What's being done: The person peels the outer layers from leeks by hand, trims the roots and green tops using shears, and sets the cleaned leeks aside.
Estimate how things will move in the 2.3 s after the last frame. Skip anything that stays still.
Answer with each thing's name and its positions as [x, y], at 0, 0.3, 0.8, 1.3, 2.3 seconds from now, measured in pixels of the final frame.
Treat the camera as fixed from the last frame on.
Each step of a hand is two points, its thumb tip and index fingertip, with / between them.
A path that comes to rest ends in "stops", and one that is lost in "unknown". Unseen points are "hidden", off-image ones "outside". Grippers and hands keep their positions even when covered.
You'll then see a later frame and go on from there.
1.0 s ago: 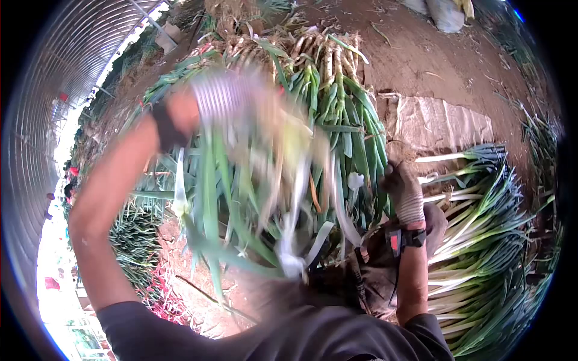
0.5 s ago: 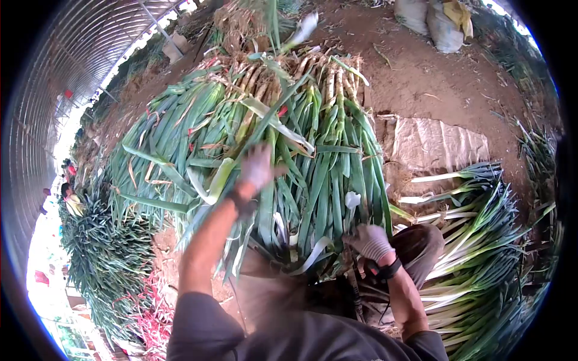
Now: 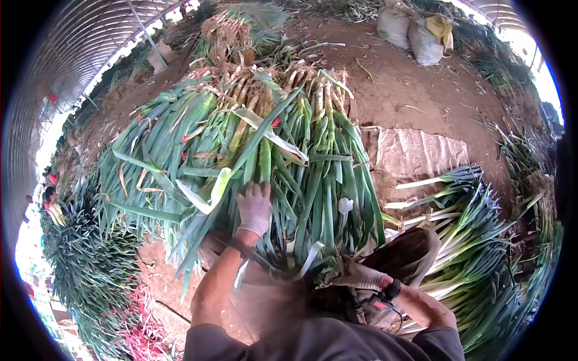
unpeeled leek with roots: [266, 152] [266, 152] [266, 171] [265, 166] [300, 194]
dirty trimming shears: [349, 282] [349, 260] [318, 235] [321, 207] [327, 237]
left hand: [267, 202]/[266, 184] [268, 203]/[274, 188] [277, 257]/[275, 232] [276, 198]/[257, 179] [296, 233]/[295, 221]
right hand: [332, 281]/[335, 257] [349, 256]/[353, 228] [308, 206]/[331, 174] [321, 238]/[328, 220] [327, 278]/[341, 250]

